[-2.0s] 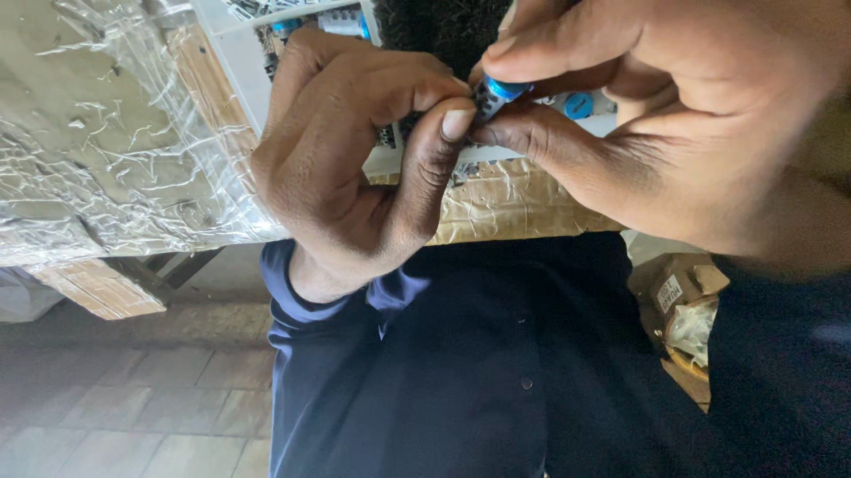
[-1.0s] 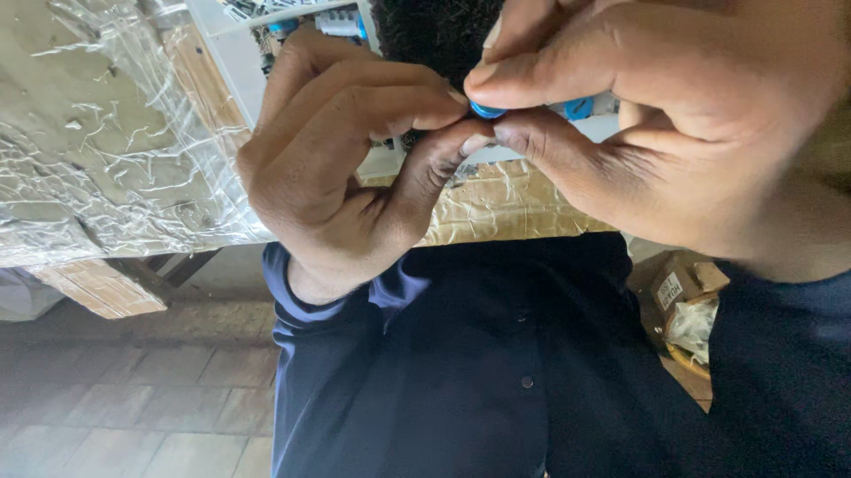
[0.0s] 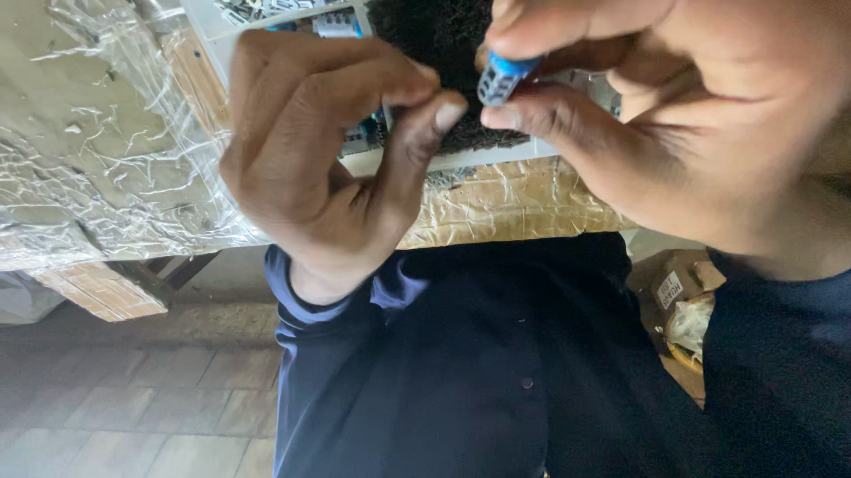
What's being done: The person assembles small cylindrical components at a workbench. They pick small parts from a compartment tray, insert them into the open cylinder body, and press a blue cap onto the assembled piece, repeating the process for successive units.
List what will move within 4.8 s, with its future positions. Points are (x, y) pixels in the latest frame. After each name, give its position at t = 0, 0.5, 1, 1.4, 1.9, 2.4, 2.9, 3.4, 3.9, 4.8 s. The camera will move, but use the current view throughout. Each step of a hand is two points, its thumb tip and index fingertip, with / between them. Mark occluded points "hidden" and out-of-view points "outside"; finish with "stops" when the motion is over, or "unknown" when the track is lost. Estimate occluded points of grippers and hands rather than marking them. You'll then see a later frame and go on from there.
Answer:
grey lock cylinder with blue cap: (503, 77) outside (617, 283) (607, 297) outside (766, 216) (646, 298) (617, 307) (587, 304) (574, 291)
two black-headed keys on a ring: hidden hidden hidden hidden (771, 215) (728, 186) stops
left hand: (470, 105)/(445, 70) (451, 71)/(418, 88) (829, 174)/(828, 166) (787, 121)/(814, 121) (638, 235)/(670, 224) (522, 237)/(533, 227) (564, 224)/(564, 198) (573, 226)/(600, 199) (509, 262)/(536, 248) (550, 293)/(551, 290)
right hand: (511, 112)/(517, 80) (524, 69)/(531, 41) (601, 304)/(629, 276) (599, 315)/(623, 290) (778, 269)/outside (731, 239)/(825, 185) (626, 313)/(660, 281) (602, 326)/(629, 291) (579, 327)/(601, 287) (568, 315)/(587, 273)

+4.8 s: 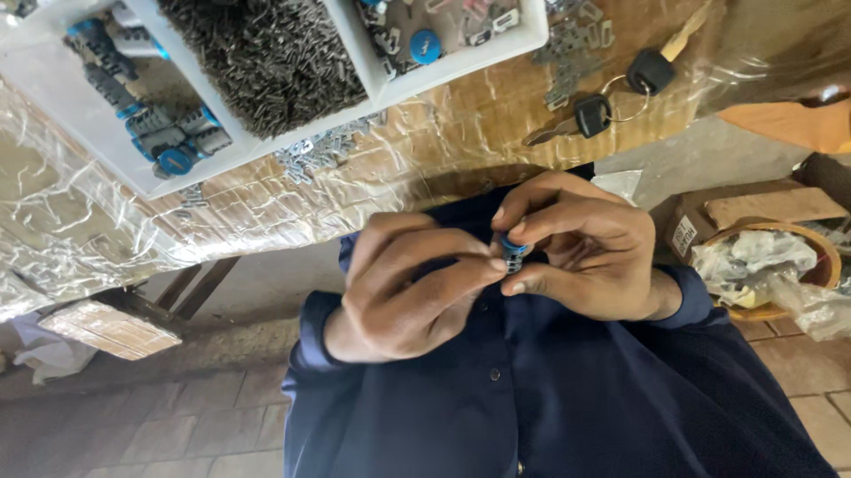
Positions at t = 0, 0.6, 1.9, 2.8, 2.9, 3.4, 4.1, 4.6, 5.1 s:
grey lock cylinder with blue cap: (513, 252) (503, 271) (495, 260) (460, 275) (455, 270) (449, 251) (408, 275) (415, 297) (420, 259)
left hand: (483, 259)/(476, 256) (484, 277)/(475, 255) (440, 186)/(400, 130) (405, 250)/(403, 247) (376, 248)/(373, 251) (435, 281)/(428, 278) (299, 213)/(223, 181) (317, 241)/(279, 216) (404, 278)/(381, 281)
right hand: (516, 280)/(520, 230) (513, 300)/(506, 259) (504, 293)/(498, 253) (470, 298)/(461, 257) (465, 292)/(455, 248) (456, 284)/(449, 247) (423, 297)/(397, 260) (426, 310)/(402, 278) (435, 277)/(414, 234)

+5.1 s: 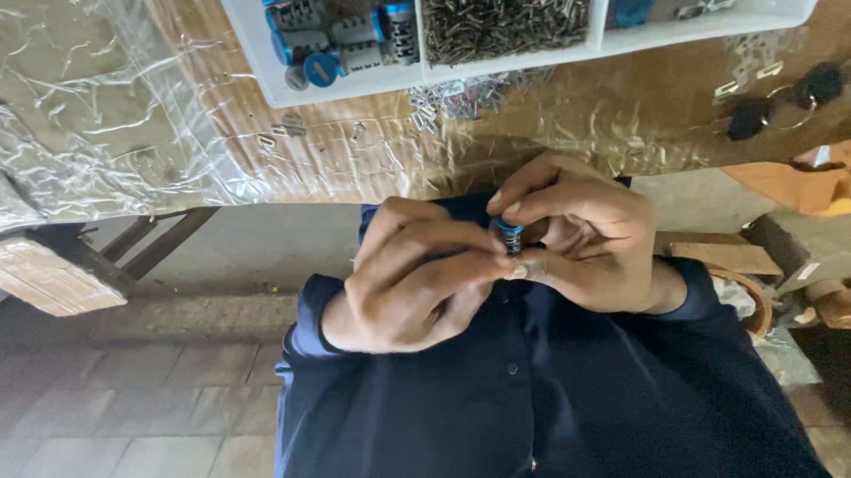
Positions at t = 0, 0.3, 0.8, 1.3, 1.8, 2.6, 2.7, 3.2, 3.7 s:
grey lock cylinder with blue cap: (509, 238) (498, 232) (467, 286) (521, 263) (549, 243) (568, 249) (552, 251) (564, 268) (642, 248)
left hand: (491, 255)/(481, 252) (489, 256)/(493, 247) (443, 256)/(440, 244) (416, 232)/(434, 218) (549, 278)/(558, 267) (496, 249)/(509, 250) (525, 267)/(536, 267) (576, 279)/(589, 276) (552, 196)/(603, 183)
right hand: (518, 260)/(512, 211) (505, 260)/(501, 213) (481, 307)/(463, 265) (527, 286)/(528, 238) (548, 280)/(552, 239) (568, 277)/(580, 227) (559, 277)/(564, 228) (573, 299)/(574, 248) (629, 273)/(648, 225)

